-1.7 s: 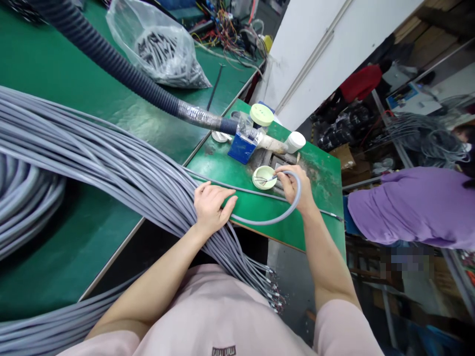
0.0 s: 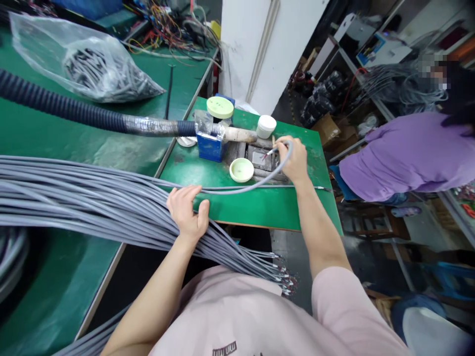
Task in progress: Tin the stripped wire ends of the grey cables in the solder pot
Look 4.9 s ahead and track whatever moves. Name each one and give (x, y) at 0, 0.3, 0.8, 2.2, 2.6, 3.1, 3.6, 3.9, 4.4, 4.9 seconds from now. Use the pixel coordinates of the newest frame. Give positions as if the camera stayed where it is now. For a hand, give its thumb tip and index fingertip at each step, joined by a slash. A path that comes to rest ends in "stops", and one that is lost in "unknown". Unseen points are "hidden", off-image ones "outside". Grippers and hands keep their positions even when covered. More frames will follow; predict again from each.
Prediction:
grey cable with stripped wire ends: (252, 187) (271, 252) (265, 274) (266, 271) (264, 271) (263, 272) (264, 271) (263, 271) (262, 272) (291, 262)
left hand: (206, 200)/(202, 188) (223, 209)/(225, 201) (252, 225)/(258, 229) (266, 234)/(258, 252) (263, 233)/(257, 251) (262, 234)/(261, 249) (257, 232)/(257, 249) (257, 231)/(256, 249) (256, 232)/(256, 250) (251, 223)/(254, 230)
right hand: (279, 143)/(274, 146) (274, 205)/(268, 196) (265, 251)/(258, 249) (259, 250)/(251, 254) (257, 251)/(251, 256) (258, 251)/(256, 262) (258, 253)/(250, 256) (258, 253)/(251, 258) (257, 253)/(252, 258) (291, 255)/(284, 257)

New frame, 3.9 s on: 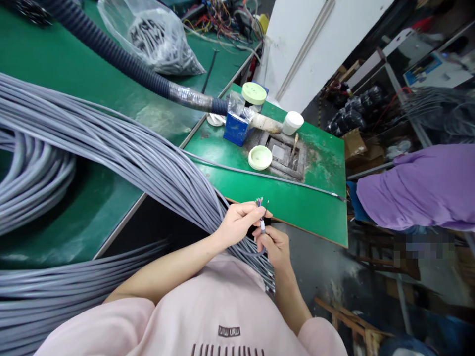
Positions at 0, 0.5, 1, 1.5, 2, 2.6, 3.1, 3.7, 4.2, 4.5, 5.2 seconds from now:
grey cable with stripped wire ends: (263, 249) (262, 249) (290, 253) (268, 259) hidden hidden hidden hidden hidden hidden hidden
grey cable with stripped wire ends: (266, 176) (266, 176) (266, 176) (273, 178) (283, 202) (275, 231) (269, 256) (271, 240) (268, 240) (270, 238) (277, 235)
left hand: (267, 207)/(261, 227) (266, 209)/(261, 227) (261, 202)/(262, 211) (281, 186)/(282, 180) (287, 204)/(283, 204) (272, 214)/(270, 213) (275, 218)/(267, 226) (269, 208)/(267, 210) (267, 213)/(260, 217) (265, 209)/(259, 212) (277, 212)/(270, 215)
right hand: (260, 234)/(253, 238) (260, 234)/(253, 238) (292, 246)/(284, 246) (270, 257)/(267, 262) (310, 224)/(300, 214) (268, 231)/(259, 229) (264, 231)/(256, 238) (271, 234)/(262, 243) (267, 235)/(259, 245) (265, 233)/(260, 236) (277, 221)/(275, 212)

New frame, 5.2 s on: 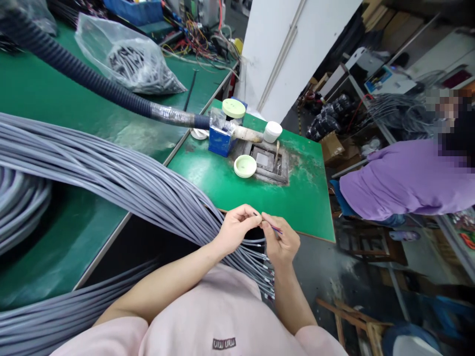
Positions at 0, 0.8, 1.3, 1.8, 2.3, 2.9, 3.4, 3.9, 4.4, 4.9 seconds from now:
grey cable with stripped wire ends: (264, 238) (267, 234) (264, 217) (265, 215) (268, 213) (270, 207) (271, 206) (268, 208) (266, 210) (271, 206)
left hand: (263, 217)/(257, 220) (250, 209)/(247, 212) (234, 202)/(231, 203) stops
right hand: (265, 225)/(261, 217) (276, 197)/(272, 200) (251, 162)/(255, 169) (245, 164)/(247, 168) (255, 159)/(258, 164) (271, 157)/(273, 161) (269, 157)/(271, 161) (256, 157)/(260, 164) (246, 163)/(248, 165) (268, 151)/(271, 158)

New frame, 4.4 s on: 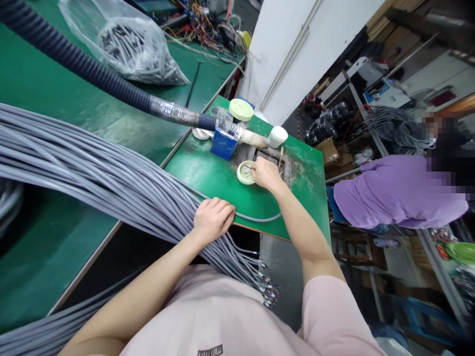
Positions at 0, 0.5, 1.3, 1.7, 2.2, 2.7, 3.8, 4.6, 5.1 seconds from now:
grey cable with stripped wire ends: (267, 220) (273, 215) (270, 214) (275, 222) (285, 238) (275, 260) (273, 268) (268, 264) (261, 268)
left hand: (234, 211)/(234, 209) (234, 211)/(234, 209) (233, 211)/(235, 209) (234, 212)/(234, 209) (270, 235)/(271, 220) (275, 235)/(268, 242) (274, 248)/(275, 247) (266, 242)/(267, 245) (256, 232)/(261, 230)
right hand: (250, 169)/(252, 171) (273, 159)/(276, 165) (274, 165)/(275, 169) (281, 167)/(285, 176) (275, 226)/(275, 239) (270, 255)/(259, 262) (273, 224)/(268, 231) (266, 230)/(263, 236) (272, 242)/(267, 236)

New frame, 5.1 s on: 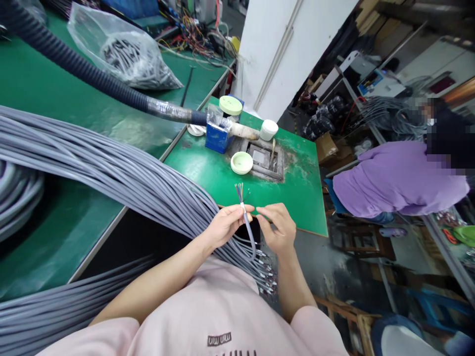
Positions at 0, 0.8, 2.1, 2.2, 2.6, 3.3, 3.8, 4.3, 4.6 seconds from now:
grey cable with stripped wire ends: (252, 240) (254, 241) (278, 205) (275, 203) (265, 197) (259, 195) stops
left hand: (245, 208)/(252, 209) (241, 201)/(244, 207) (217, 190)/(220, 183) stops
right hand: (261, 217)/(255, 210) (244, 217)/(234, 210) (281, 152)/(276, 149) (278, 148)/(273, 146) (266, 143)/(262, 142) (252, 143)/(249, 144) (243, 147)/(241, 150) (241, 147)/(239, 151) (247, 143)/(244, 147)

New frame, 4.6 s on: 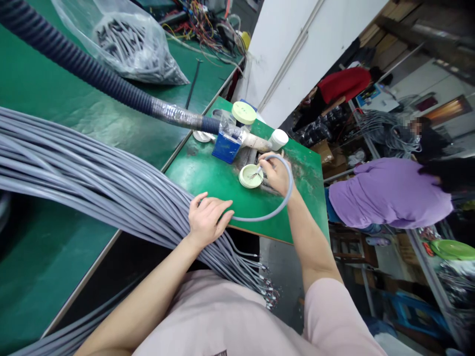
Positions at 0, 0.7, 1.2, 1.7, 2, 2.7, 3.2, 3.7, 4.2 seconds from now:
grey cable with stripped wire ends: (270, 216) (274, 197) (272, 196) (287, 221) (291, 283) (271, 295) (270, 303) (267, 301) (266, 298)
left hand: (230, 210)/(232, 204) (230, 210)/(234, 202) (231, 210)/(234, 203) (230, 210)/(233, 203) (254, 226)/(259, 232) (266, 248)/(267, 251) (265, 250)/(268, 255) (266, 256)/(269, 262) (266, 255)/(268, 261)
right hand: (262, 160)/(258, 162) (285, 155)/(283, 156) (281, 155)/(278, 156) (292, 165)/(286, 162) (274, 248)/(268, 245) (264, 280)/(258, 279) (264, 286)/(259, 287) (267, 281)/(262, 289) (261, 276)/(249, 286)

